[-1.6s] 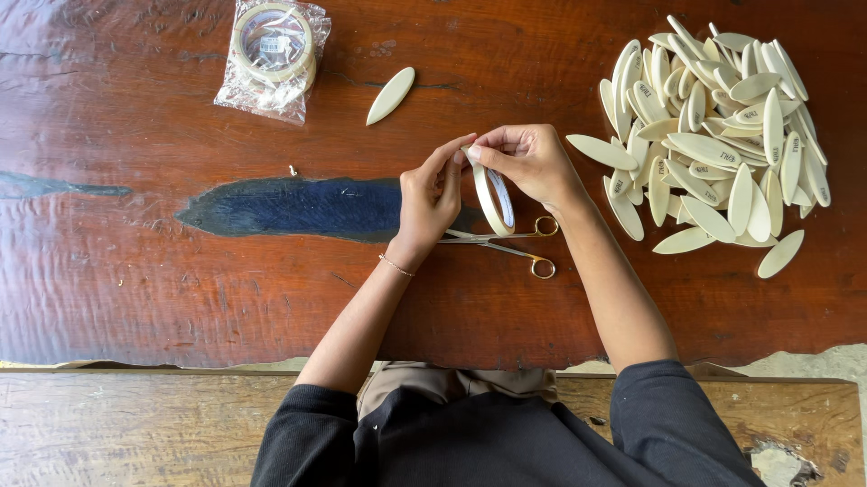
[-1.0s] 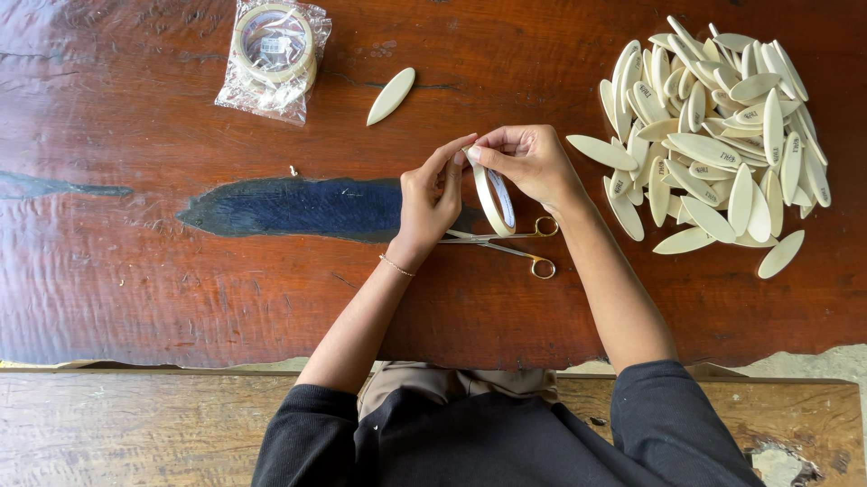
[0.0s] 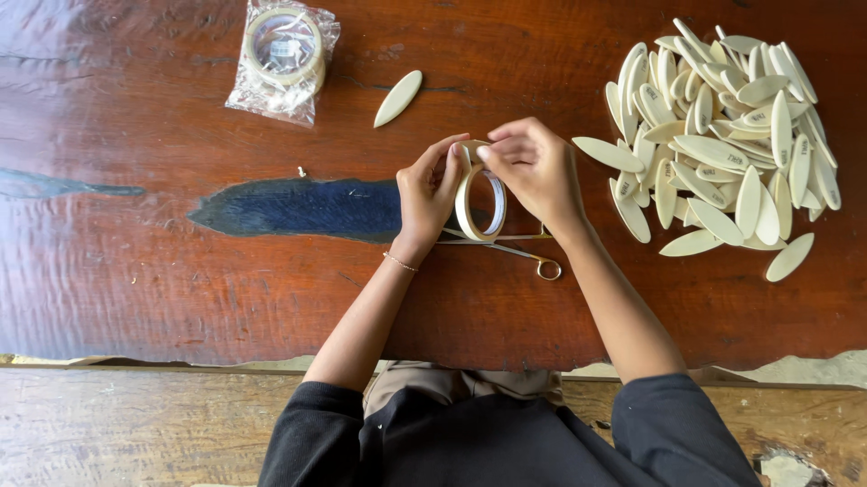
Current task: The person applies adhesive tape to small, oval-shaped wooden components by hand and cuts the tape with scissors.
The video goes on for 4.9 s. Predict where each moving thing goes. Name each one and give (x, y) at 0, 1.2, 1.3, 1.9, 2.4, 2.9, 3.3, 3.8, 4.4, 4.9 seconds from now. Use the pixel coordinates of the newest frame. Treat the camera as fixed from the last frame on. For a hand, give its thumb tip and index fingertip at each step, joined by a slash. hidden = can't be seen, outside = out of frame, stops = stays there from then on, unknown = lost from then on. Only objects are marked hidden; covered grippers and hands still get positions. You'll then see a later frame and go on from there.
roll of masking tape: (481, 203) (547, 196) (546, 206) (567, 167) (567, 168) (561, 177) (589, 184) stops
oval wooden piece: (474, 149) (467, 134) (470, 137) (468, 134) (440, 112) (408, 99) (434, 113) (476, 138) (488, 160) (490, 161)
left hand: (452, 150)/(466, 136) (428, 131)/(434, 123) (430, 131)/(436, 124) (433, 130)/(437, 123) (395, 121)/(401, 111) (355, 108)/(359, 100) (385, 115)/(389, 107) (437, 132)/(443, 119) (456, 145)/(462, 140) (462, 149)/(466, 144)
right hand: (477, 157)/(483, 143) (555, 212)/(571, 218) (568, 217)/(569, 228) (546, 205)/(563, 197) (537, 180)/(566, 181) (569, 194)/(572, 194) (548, 211)/(569, 205) (460, 178)/(473, 165) (484, 170)/(492, 172) (481, 170)/(496, 177)

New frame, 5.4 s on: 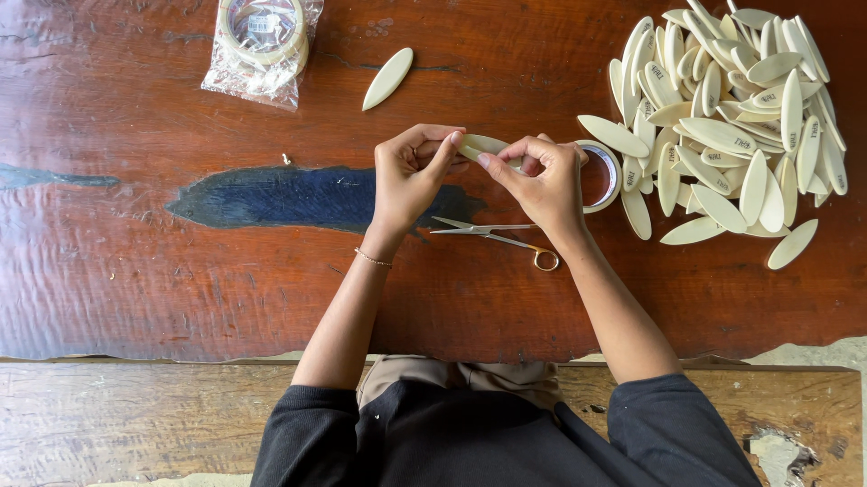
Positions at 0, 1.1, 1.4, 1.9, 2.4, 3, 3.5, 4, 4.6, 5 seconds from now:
oval wooden piece: (490, 149) (484, 153) (489, 151) (475, 147) (470, 147) (475, 153) (489, 138) (473, 138) (469, 145) (471, 154)
left hand: (459, 135)/(464, 131) (472, 152)/(471, 142) (470, 145)/(475, 136) (462, 139)/(462, 129) (456, 138)/(456, 128) (456, 141)/(458, 131) (486, 151)/(484, 131) (472, 141)/(463, 134) (470, 143)/(459, 146) (457, 130)/(458, 159)
right hand: (479, 160)/(495, 169) (477, 165)/(495, 171) (481, 162)/(499, 170) (484, 165)/(494, 166) (486, 160)/(496, 167) (479, 167)/(505, 152) (490, 155)/(495, 164) (477, 164)/(482, 162) (477, 169)/(483, 168) (477, 176)/(481, 173)

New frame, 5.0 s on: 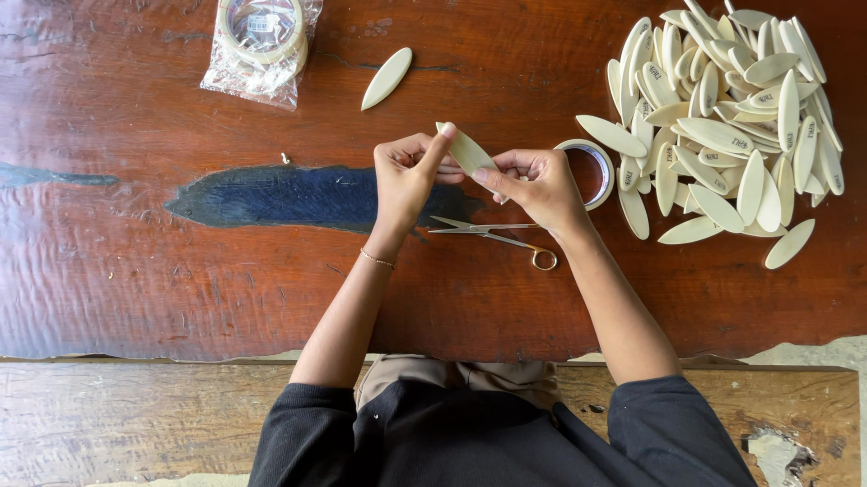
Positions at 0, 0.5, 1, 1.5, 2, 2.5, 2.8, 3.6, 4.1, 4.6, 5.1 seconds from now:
oval wooden piece: (469, 153) (469, 154) (474, 141) (461, 134) (462, 136) (471, 135) (482, 119) (486, 127) (475, 133) (467, 129) (465, 142)
left hand: (455, 129)/(456, 158) (456, 134)/(455, 116) (474, 148)/(470, 135) (460, 137)/(452, 125) (464, 140)/(456, 128) (468, 141)/(463, 127) (470, 149)/(473, 121) (488, 158)/(483, 115) (485, 153)/(476, 123) (480, 153)/(471, 113) (474, 163)/(470, 123)
right hand: (475, 174)/(479, 172) (475, 173)/(480, 174) (482, 166)/(484, 167) (469, 172)/(477, 170) (472, 175)/(479, 173) (475, 175)/(482, 175) (484, 161)/(489, 167) (487, 166)/(490, 176) (488, 159)/(485, 175) (483, 162)/(488, 163) (486, 175)/(490, 179)

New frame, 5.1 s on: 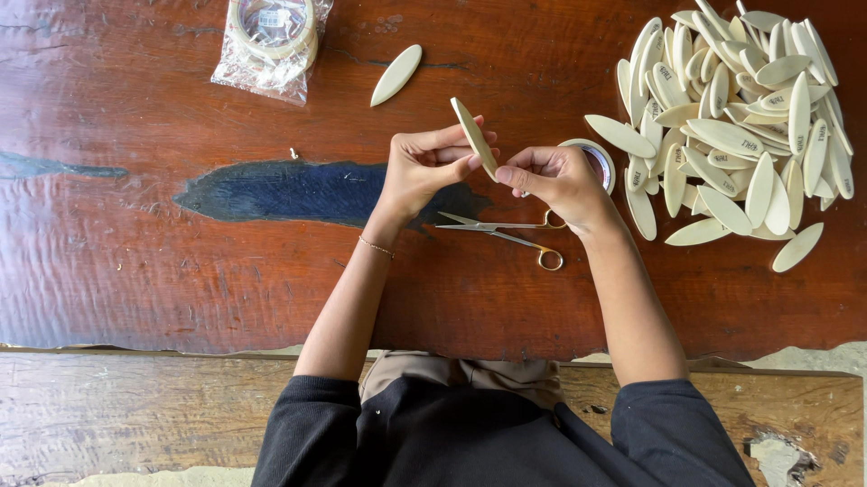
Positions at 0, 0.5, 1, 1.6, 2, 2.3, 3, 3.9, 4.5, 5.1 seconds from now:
oval wooden piece: (475, 138) (478, 143) (483, 147) (491, 149) (492, 151) (493, 151) (494, 153) (490, 151) (488, 147) (489, 144)
left hand: (484, 160)/(481, 119) (487, 166)/(485, 125) (492, 170)/(493, 129) (492, 166)/(500, 133) (492, 166)/(502, 139) (492, 168)/(502, 141) (491, 170)/(503, 144) (489, 166)/(501, 139) stops
right hand: (496, 172)/(500, 176) (513, 169)/(515, 173) (495, 175)/(502, 184) (500, 166)/(500, 171) (500, 166)/(501, 170) (503, 166)/(504, 172) (505, 166)/(506, 169) (500, 170)/(504, 170) stops

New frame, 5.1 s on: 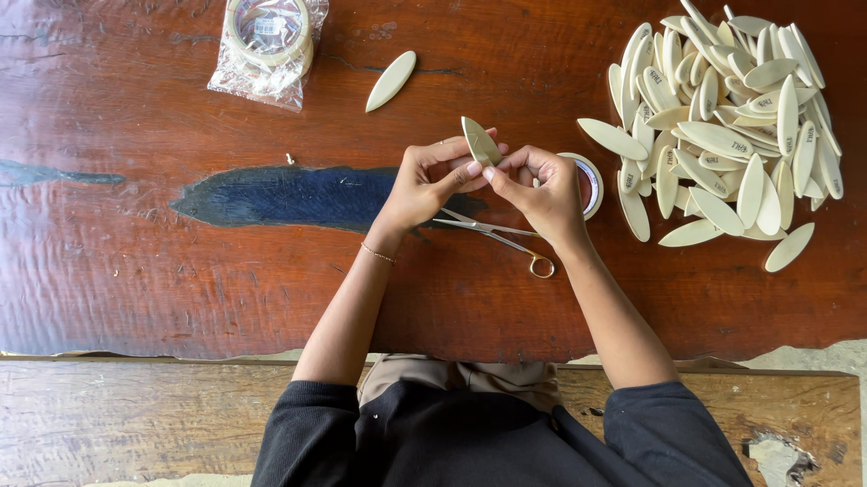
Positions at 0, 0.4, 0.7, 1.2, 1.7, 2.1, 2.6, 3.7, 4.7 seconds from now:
oval wooden piece: (482, 149) (483, 149) (481, 152) (479, 152) (478, 147) (475, 146) (469, 143) (470, 142) (463, 137)
left hand: (486, 167)/(496, 140) (482, 157)/(493, 139) (477, 150)/(491, 141) (478, 158)/(492, 133) (480, 159)/(484, 134) (480, 149)/(481, 128) (474, 139)/(472, 121) (481, 154)/(473, 125) (476, 147)/(462, 121)

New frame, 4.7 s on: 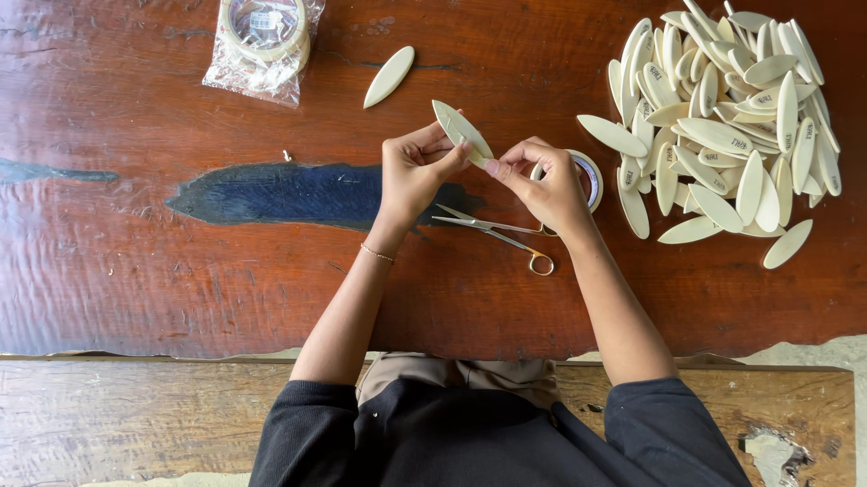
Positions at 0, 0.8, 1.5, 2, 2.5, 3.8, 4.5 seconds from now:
oval wooden piece: (462, 134) (469, 132) (475, 135) (465, 141) (472, 146) (471, 159) (477, 146)
left hand: (475, 144)/(461, 117) (479, 146)/(470, 108) (485, 159)/(482, 131) (477, 145)/(474, 150) (481, 153)/(466, 117) (454, 126)/(460, 135) (479, 151)/(468, 133)

